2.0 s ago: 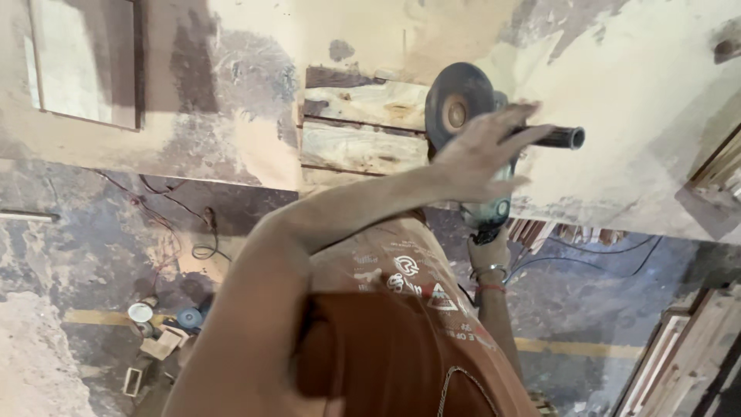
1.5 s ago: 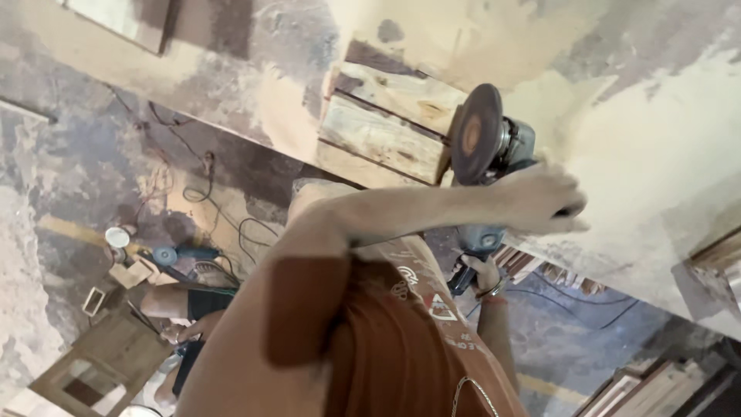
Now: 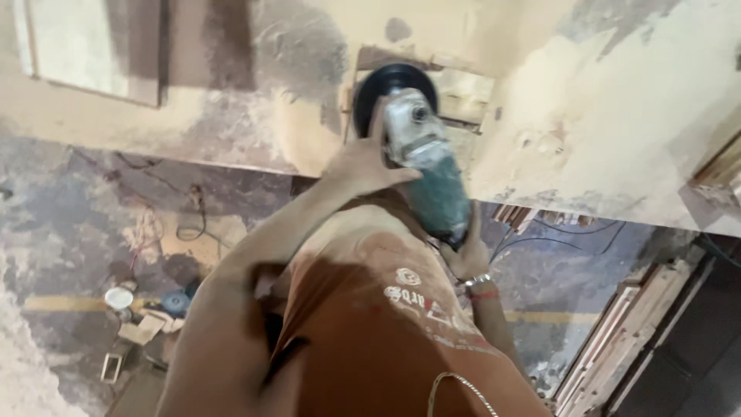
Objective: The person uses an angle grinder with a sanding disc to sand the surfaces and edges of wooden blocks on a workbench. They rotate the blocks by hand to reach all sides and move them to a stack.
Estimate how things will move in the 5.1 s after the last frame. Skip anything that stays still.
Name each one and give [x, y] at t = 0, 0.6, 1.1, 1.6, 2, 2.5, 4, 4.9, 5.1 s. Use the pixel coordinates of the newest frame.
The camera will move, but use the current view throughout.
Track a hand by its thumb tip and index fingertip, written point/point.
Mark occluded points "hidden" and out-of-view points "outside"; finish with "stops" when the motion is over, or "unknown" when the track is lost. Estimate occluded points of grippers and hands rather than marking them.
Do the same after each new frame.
teal angle grinder with sanding disc: [421, 148] [428, 155] [390, 132] [423, 150] [436, 174] [367, 135] [363, 142] [405, 197] [391, 192]
left hand: [416, 178]/[378, 95] [424, 181]/[381, 104] [399, 156]/[368, 76] [432, 172]/[411, 89] [443, 195]/[445, 117] [376, 159]/[346, 73] [369, 163]/[345, 81] [411, 222]/[425, 154] [394, 216]/[401, 143]
right hand: [444, 244]/[481, 203] [450, 249]/[480, 214] [418, 223]/[450, 187] [443, 238]/[470, 212] [428, 262]/[457, 249] [399, 222]/[430, 185] [388, 228]/[420, 195] [381, 277]/[416, 258] [379, 273]/[410, 256]

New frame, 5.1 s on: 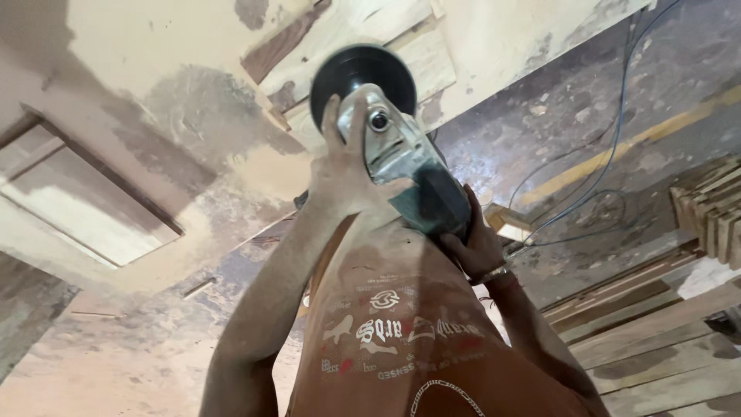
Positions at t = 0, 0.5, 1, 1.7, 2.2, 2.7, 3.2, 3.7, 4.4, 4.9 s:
teal angle grinder with sanding disc: [397, 151] [383, 143] [408, 134] [382, 132] [348, 168] [370, 124] [339, 132] [403, 116] [314, 173] [359, 120]
left hand: [406, 190]/[357, 100] [390, 177]/[365, 124] [401, 191]/[347, 99] [368, 195]/[305, 115] [351, 219]/[288, 159] [351, 187]/[289, 108] [334, 182]/[249, 120] [393, 173]/[319, 85] [318, 213]/[265, 155] [361, 161]/[282, 83]
right hand: [443, 237]/[476, 186] [449, 223]/[475, 169] [472, 216]/[496, 172] [466, 204]/[477, 159] [441, 218]/[446, 172] [464, 193]/[475, 159] [440, 187]/[449, 134] [478, 193]/[495, 155] [403, 225]/[420, 173] [436, 202]/[458, 152]

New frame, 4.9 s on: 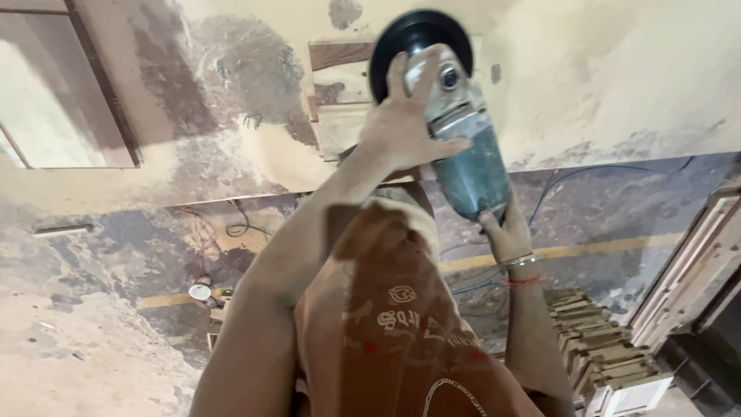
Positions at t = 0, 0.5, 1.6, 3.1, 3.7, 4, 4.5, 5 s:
teal angle grinder with sanding disc: [456, 116] [465, 163] [455, 160] [417, 161] [454, 165] [472, 160] [366, 112] [470, 116]
left hand: [462, 148]/[430, 47] [470, 195]/[472, 103] [457, 197]/[452, 105] [415, 200]/[422, 125] [457, 197]/[448, 111] [479, 190]/[481, 100] [377, 140]/[323, 46] [479, 143]/[464, 44]
right hand: [478, 217]/[505, 181] [459, 251]/[470, 233] [457, 249]/[468, 230] [432, 250]/[451, 227] [458, 251]/[472, 230] [464, 247]/[469, 232] [413, 200]/[444, 154] [477, 209]/[494, 183]

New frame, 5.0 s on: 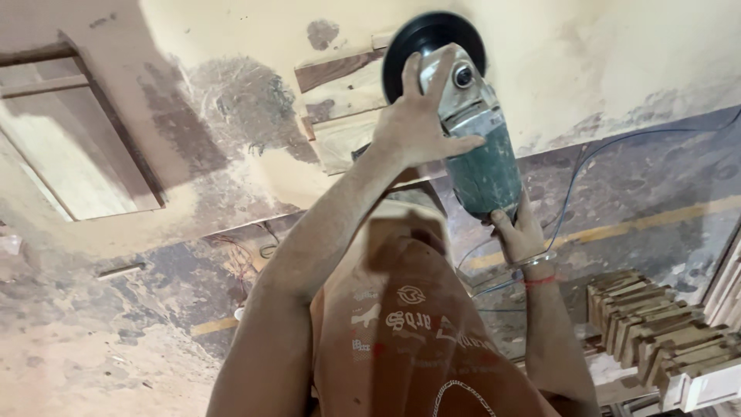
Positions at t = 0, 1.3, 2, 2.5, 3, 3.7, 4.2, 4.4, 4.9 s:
teal angle grinder with sanding disc: [467, 116] [401, 126] [432, 174] [365, 133] [460, 129] [441, 124] [527, 119] [586, 111] [582, 81]
left hand: [477, 145]/[444, 47] [414, 140]/[359, 53] [448, 207]/[441, 121] [384, 150]/[324, 68] [478, 157]/[460, 55] [432, 145]/[387, 59] [445, 175]/[404, 116] [554, 160]/[550, 131] [736, 109]/[729, 45]
right hand: [492, 210]/[510, 179] [454, 205]/[479, 163] [463, 255]/[481, 231] [432, 209]/[461, 163] [481, 225]/[492, 207] [470, 200]/[499, 155] [507, 178]/[525, 158] [537, 160]/[519, 166] [559, 157]/[529, 165]

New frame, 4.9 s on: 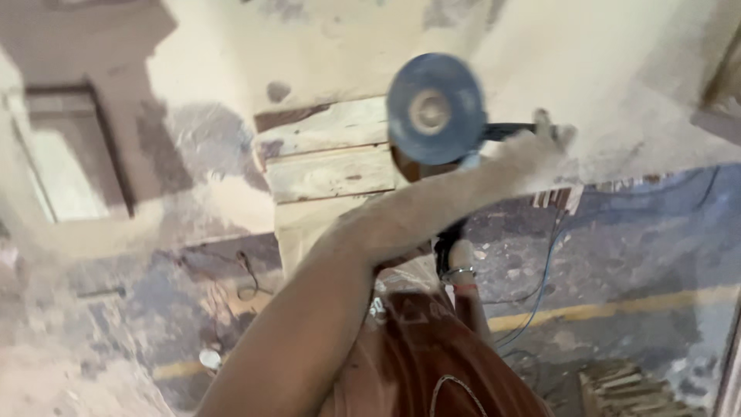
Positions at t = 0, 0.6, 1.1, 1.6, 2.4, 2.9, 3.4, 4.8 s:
teal angle grinder with sanding disc: [446, 151] [438, 123] stops
small wooden panel with dark grain streak: [329, 149] [329, 149] [313, 133] [286, 123] [316, 193] [312, 145] [296, 142] [255, 153]
left hand: [569, 179]/[558, 132] [284, 181]/[270, 169] [291, 183]/[263, 174] [264, 163]/[234, 141] [289, 201]/[277, 182] [281, 154]/[257, 137] [294, 194]/[270, 173] [275, 189]/[257, 170]
right hand: [478, 227]/[457, 234] [491, 216]/[497, 217] [366, 177]/[384, 166] [377, 135]/[395, 109] [390, 186]/[408, 169] [391, 127]/[410, 106] [377, 172]/[395, 147] [364, 181]/[381, 150]

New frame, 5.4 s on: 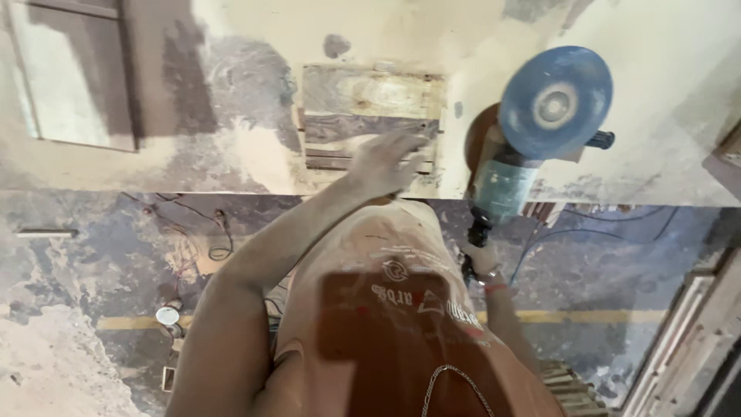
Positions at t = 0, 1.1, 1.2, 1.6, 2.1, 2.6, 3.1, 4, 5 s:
teal angle grinder with sanding disc: [527, 145] [440, 140] [429, 135] [431, 119] [456, 130] [385, 90] [434, 116] [371, 132] [436, 199]
left hand: [423, 159]/[425, 138] [424, 191]/[416, 162] [397, 184]/[379, 128] [441, 152]/[395, 83] [462, 161]/[428, 92] [400, 122]/[345, 68] [449, 146]/[410, 77] [395, 159]/[340, 94] [440, 232]/[438, 162]
right hand: [458, 240]/[462, 235] [476, 232]/[481, 199] [475, 226]/[497, 184] [489, 213]/[515, 167] [499, 231]/[528, 193] [465, 174]/[485, 131] [489, 210]/[513, 178] [439, 215]/[461, 178] [439, 296]/[463, 282]

